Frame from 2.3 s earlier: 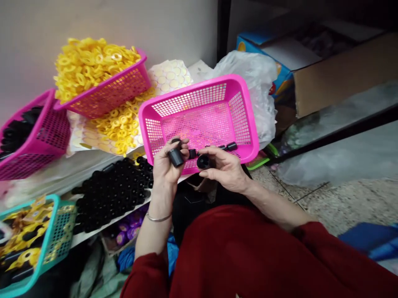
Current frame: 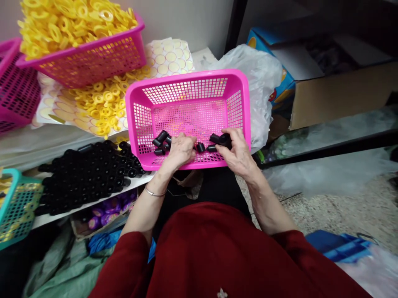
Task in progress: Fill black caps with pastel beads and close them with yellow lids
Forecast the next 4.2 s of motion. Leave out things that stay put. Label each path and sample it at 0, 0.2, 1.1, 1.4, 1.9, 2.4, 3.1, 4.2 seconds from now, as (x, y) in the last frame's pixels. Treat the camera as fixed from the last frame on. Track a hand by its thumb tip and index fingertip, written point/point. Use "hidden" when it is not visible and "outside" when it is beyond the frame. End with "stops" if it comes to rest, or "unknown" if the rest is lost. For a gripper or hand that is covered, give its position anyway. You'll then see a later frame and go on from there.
black plastic cap: (225, 142) (220, 148) (212, 153) (211, 151) (158, 175) (146, 174) hidden hidden
black plastic cap: hidden hidden hidden hidden hidden hidden (212, 150) (203, 157)
small black cylinder: hidden (191, 137) (198, 141) (202, 144) hidden hidden hidden hidden
left hand: (194, 149)/(196, 148) (197, 138)/(195, 135) (198, 140)/(193, 136) (206, 146)/(201, 140) (166, 175)/(153, 170) (151, 172)/(142, 171) (167, 146)/(176, 145) (182, 162)/(178, 150)
right hand: (216, 145)/(219, 133) (210, 153)/(213, 135) (204, 158)/(207, 146) (203, 158)/(210, 142) (201, 154)/(201, 148) (185, 156)/(177, 158) (205, 160)/(209, 147) (197, 166)/(197, 152)

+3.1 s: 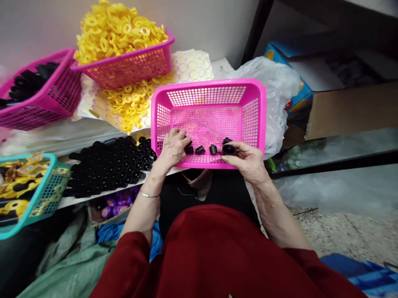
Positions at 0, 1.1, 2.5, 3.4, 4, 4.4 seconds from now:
black plastic cap: (228, 150) (219, 155) (160, 178) (154, 158) hidden hidden
small black cylinder: hidden hidden hidden hidden (195, 142) (199, 152)
left hand: (183, 145)/(191, 144) (199, 159)/(195, 148) (167, 177)/(157, 171) (160, 158)/(155, 150) (199, 147)/(201, 141) (206, 159)/(208, 149)
right hand: (221, 158)/(224, 147) (213, 164)/(214, 150) (210, 164)/(207, 156) (204, 148)/(201, 150) (212, 153)/(209, 145) (212, 154)/(203, 151)

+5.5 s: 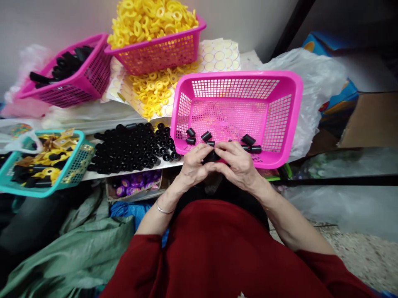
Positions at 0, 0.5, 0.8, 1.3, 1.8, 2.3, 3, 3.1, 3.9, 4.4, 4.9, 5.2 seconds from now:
black plastic cap: (212, 156) (158, 166) (163, 159) (165, 154) hidden hidden hidden hidden hidden hidden hidden hidden
black plastic cap: hidden hidden hidden (231, 137) (256, 148) (239, 148) (249, 151) (252, 151) (244, 164) (220, 179) (173, 169) (172, 165)
small black cylinder: hidden hidden hidden (217, 142) (217, 142) (217, 142) (220, 140) (226, 140) (230, 161) hidden hidden hidden
left hand: (221, 164)/(218, 150) (166, 165)/(158, 163) (170, 161)/(163, 159) (170, 154)/(165, 149) unknown
right hand: (210, 164)/(210, 155) (222, 145)/(220, 144) (211, 144)/(207, 144) (229, 139)/(228, 138) (256, 154)/(256, 143) (238, 154)/(236, 146) (246, 158)/(247, 146) (249, 156)/(249, 145) (248, 168)/(241, 156) (220, 194)/(221, 179) (255, 146)/(251, 141) (251, 144)/(246, 140)

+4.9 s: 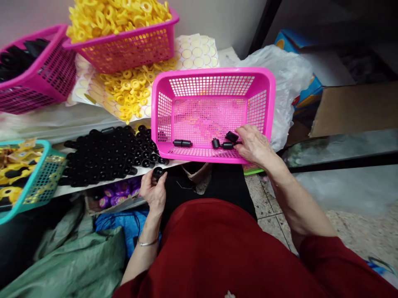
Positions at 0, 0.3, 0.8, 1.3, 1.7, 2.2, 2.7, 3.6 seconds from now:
black plastic cap: (231, 137) (229, 135) (229, 130) (255, 149) (253, 152) (239, 150) (235, 153) (157, 182)
small black cylinder: (216, 143) (216, 143) (216, 143) (215, 143) (216, 140) (219, 149) (219, 152) hidden
left hand: (163, 172)/(154, 170) (163, 167)/(155, 165) (161, 169)/(151, 166) (217, 144)/(216, 145) (215, 145)/(217, 143) (226, 157)/(228, 147) (229, 161)/(228, 151) (162, 179)/(152, 172)
right hand: (237, 144)/(233, 138) (233, 142)/(229, 138) (226, 137)/(223, 130) (248, 155)/(254, 142) (247, 158)/(249, 144) (237, 154)/(234, 144) (233, 157)/(229, 148) (195, 182)/(190, 178)

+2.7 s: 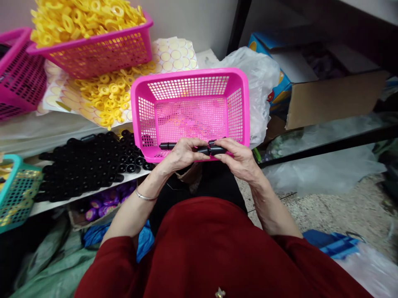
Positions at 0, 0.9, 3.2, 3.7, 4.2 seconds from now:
black plastic cap: (217, 150) (144, 185) hidden hidden hidden
left hand: (212, 158)/(212, 149) (150, 182)/(139, 176) unknown
right hand: (216, 154)/(211, 146) (181, 182)/(177, 179) (207, 162)/(205, 161) (206, 158)/(203, 158) (217, 143)/(215, 146)

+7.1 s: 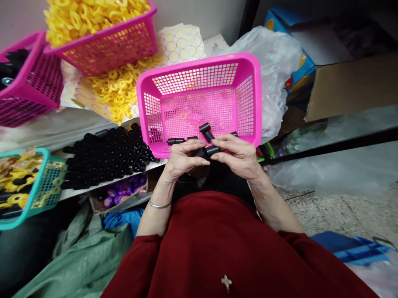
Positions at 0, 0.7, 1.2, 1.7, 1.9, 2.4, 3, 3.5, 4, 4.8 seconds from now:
black plastic cap: (211, 151) (191, 164) (152, 168) (150, 164) (152, 164) (150, 163) hidden hidden hidden hidden
black plastic cap: (208, 136) (208, 136) (208, 136) (210, 133) (211, 132) (214, 132) (268, 129) (267, 134) (256, 140) (237, 146)
left hand: (210, 165)/(207, 146) (198, 171)/(189, 156) (158, 165)/(152, 165) (157, 162)/(152, 162) (159, 162)/(152, 162) (157, 166)/(141, 165) (186, 135)/(187, 132) (231, 136)/(237, 135) (239, 121)/(233, 130) (234, 144)/(234, 136)
right hand: (211, 156)/(207, 145) (199, 180)/(192, 154) (208, 139)/(206, 136) (208, 137)/(207, 133) (210, 138)/(209, 134) (211, 138)/(214, 127) (268, 129)/(273, 118) (270, 138)/(271, 126) (250, 147)/(261, 134) (232, 153)/(237, 141)

